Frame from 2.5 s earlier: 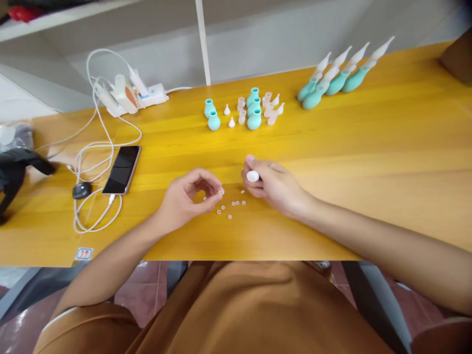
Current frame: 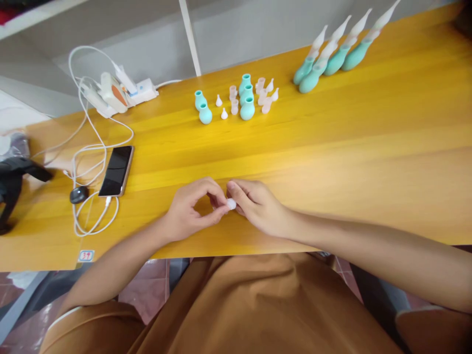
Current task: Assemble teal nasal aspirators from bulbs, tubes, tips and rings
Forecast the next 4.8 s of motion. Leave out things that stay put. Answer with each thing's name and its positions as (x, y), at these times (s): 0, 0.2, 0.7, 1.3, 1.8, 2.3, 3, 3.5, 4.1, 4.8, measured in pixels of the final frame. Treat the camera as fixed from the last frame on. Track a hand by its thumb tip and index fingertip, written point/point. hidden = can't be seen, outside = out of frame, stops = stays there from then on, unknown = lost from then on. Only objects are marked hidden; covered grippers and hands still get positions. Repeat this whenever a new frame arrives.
white nozzle tip: (231, 204) (235, 187) (256, 141) stops
clear plastic tube: (266, 105) (266, 105) (266, 105) (268, 105) (272, 109) (275, 104) (216, 184) (220, 183) (222, 180) (223, 179)
small clear ring: (237, 186) (237, 186) (237, 186) hidden hidden (229, 190) (216, 184) hidden hidden hidden
left hand: (230, 209)/(224, 206) (222, 201)/(223, 195) (215, 190)/(221, 190) (231, 198)/(245, 189) (235, 195)/(235, 194) (230, 191)/(228, 191) (218, 190)/(214, 186) (217, 190)/(217, 186) (214, 185)/(221, 181) (215, 189)/(222, 180)
right hand: (222, 184)/(235, 206) (228, 166)/(245, 186) (262, 119)/(266, 123) (264, 107)/(263, 98) (261, 111)/(264, 112) (261, 107)/(269, 97) (224, 191)/(222, 174) (225, 193)/(225, 172) (227, 188)/(227, 169) (226, 188)/(228, 170)

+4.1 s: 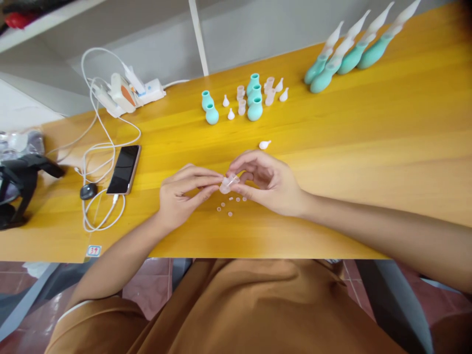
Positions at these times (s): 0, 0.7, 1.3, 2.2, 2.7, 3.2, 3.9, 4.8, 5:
white nozzle tip: (264, 146) (264, 146) (253, 158) (238, 175) (238, 178) (238, 180) (236, 178) (238, 183) (238, 186)
left hand: (219, 187)/(226, 183) (220, 190)/(228, 181) (219, 189)/(217, 174) (219, 190)/(214, 182) (221, 192)/(217, 185) (219, 193)/(216, 186) (219, 190)/(212, 184) (220, 195)/(217, 190) (221, 196)/(218, 193)
right hand: (232, 190)/(233, 171) (231, 190)/(233, 171) (246, 154)/(240, 155) (239, 183)/(239, 176) (242, 185)/(245, 183) (244, 186)/(249, 186) (240, 187)/(243, 183) (241, 195)/(253, 188) (242, 200)/(252, 190)

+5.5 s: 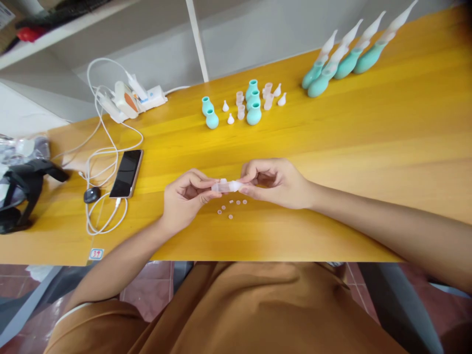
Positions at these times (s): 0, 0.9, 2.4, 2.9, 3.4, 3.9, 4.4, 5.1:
white nozzle tip: (235, 186) (231, 174) (241, 164) (249, 175) (243, 185) (247, 198) (250, 205) (249, 206)
clear plastic tube: (222, 186) (218, 176) (230, 164) (235, 178) (231, 188) (234, 197) (238, 203) (236, 204)
teal bulb: (254, 115) (254, 115) (219, 178) (207, 184) (208, 194) (212, 200) (216, 207) (217, 207)
left hand: (221, 196)/(211, 190) (217, 183)/(209, 178) (222, 192)/(214, 168) (218, 193)/(217, 177) (225, 198)/(224, 186) (229, 207)/(227, 196) (230, 211)/(228, 201) (233, 213)/(228, 202)
right hand: (238, 200)/(243, 190) (240, 171)/(242, 170) (242, 159)/(244, 181) (250, 165)/(266, 187) (241, 181)/(256, 198) (235, 213)/(249, 209) (233, 216)/(257, 211) (234, 219)/(253, 212)

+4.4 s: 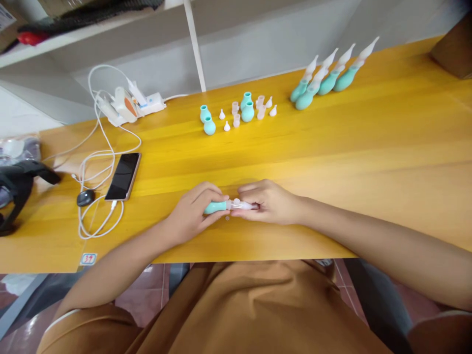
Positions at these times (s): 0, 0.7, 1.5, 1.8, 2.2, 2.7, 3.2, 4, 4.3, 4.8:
white nozzle tip: (246, 206) (245, 208) (244, 212) (244, 213) (244, 215) (242, 194) (306, 92) hidden hidden hidden
clear plastic tube: (235, 205) (233, 206) (234, 210) (235, 212) (235, 214) (230, 196) (299, 107) (335, 74) (328, 76) (327, 80)
teal bulb: (215, 207) (215, 207) (217, 212) (218, 212) (220, 216) (212, 200) (286, 125) (323, 89) (319, 92) (318, 94)
left hand: (228, 212)/(225, 202) (230, 214)/(226, 204) (229, 218)/(223, 211) (230, 220)/(224, 212) (232, 222)/(227, 214) (231, 218)/(223, 191) (220, 200)/(221, 175) (225, 207)/(229, 192) stops
right hand: (231, 216)/(253, 212) (232, 219)/(249, 214) (232, 227)/(245, 214) (233, 229)/(245, 215) (233, 232)/(243, 215) (243, 198)/(253, 210) (300, 87)/(308, 99) (329, 52)/(383, 56) (338, 33)/(374, 44) (307, 60)/(311, 57)

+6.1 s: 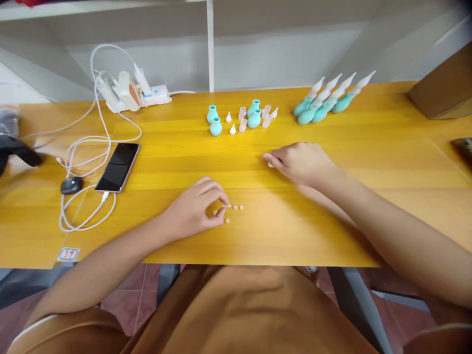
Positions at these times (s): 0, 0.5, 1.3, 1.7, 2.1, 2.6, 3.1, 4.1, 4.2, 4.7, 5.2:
white nozzle tip: (271, 164) (243, 200) (244, 207) (245, 208) (247, 210) (270, 184) (272, 185) (263, 169) (258, 168) (268, 167) (268, 167)
left hand: (223, 206)/(226, 207) (226, 204)/(227, 202) (230, 212)/(235, 210) (230, 212)/(235, 212) (235, 217)/(233, 213) (251, 191)/(243, 184) (246, 190)/(241, 185) (230, 172)/(233, 171) (231, 177)/(234, 177) (238, 211)/(240, 204) (239, 207)/(240, 209)
right hand: (265, 157)/(274, 168) (240, 181)/(248, 208) (242, 189)/(246, 215) (240, 189)/(249, 215) (240, 192)/(247, 218) (254, 167)/(255, 192) (253, 170)/(255, 192) (244, 161)/(249, 174) (245, 161)/(251, 169) (268, 119)/(272, 116) (260, 121)/(264, 116)

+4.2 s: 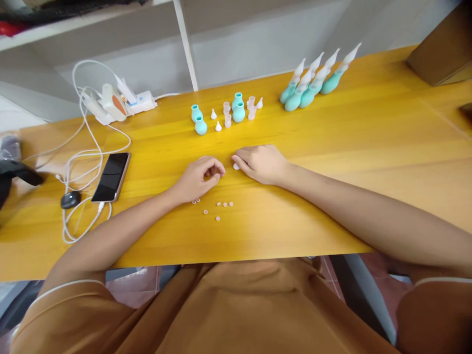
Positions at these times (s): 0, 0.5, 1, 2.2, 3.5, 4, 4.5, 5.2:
white nozzle tip: (236, 166) (243, 164) (243, 164) (243, 164) (243, 164) (243, 164) (245, 162) (251, 137)
clear plastic tube: (251, 113) (251, 113) (252, 111) (220, 155) (221, 155) (219, 160) (222, 166) (223, 143)
small clear ring: (231, 204) (231, 204) (230, 205) (215, 155) hidden hidden hidden hidden
left hand: (219, 176)/(222, 176) (229, 209)/(230, 202) (229, 205)/(229, 207) (215, 157)/(212, 153) (221, 166)/(210, 160) (223, 169)/(215, 159) (226, 174)/(224, 169) (226, 151)/(224, 152)
right hand: (233, 158)/(241, 165) (253, 112)/(257, 109) (246, 116)/(249, 110) (220, 165)/(219, 149) (221, 166)/(220, 151) (236, 160)/(233, 158) (245, 170)/(241, 167) (253, 153)/(250, 161)

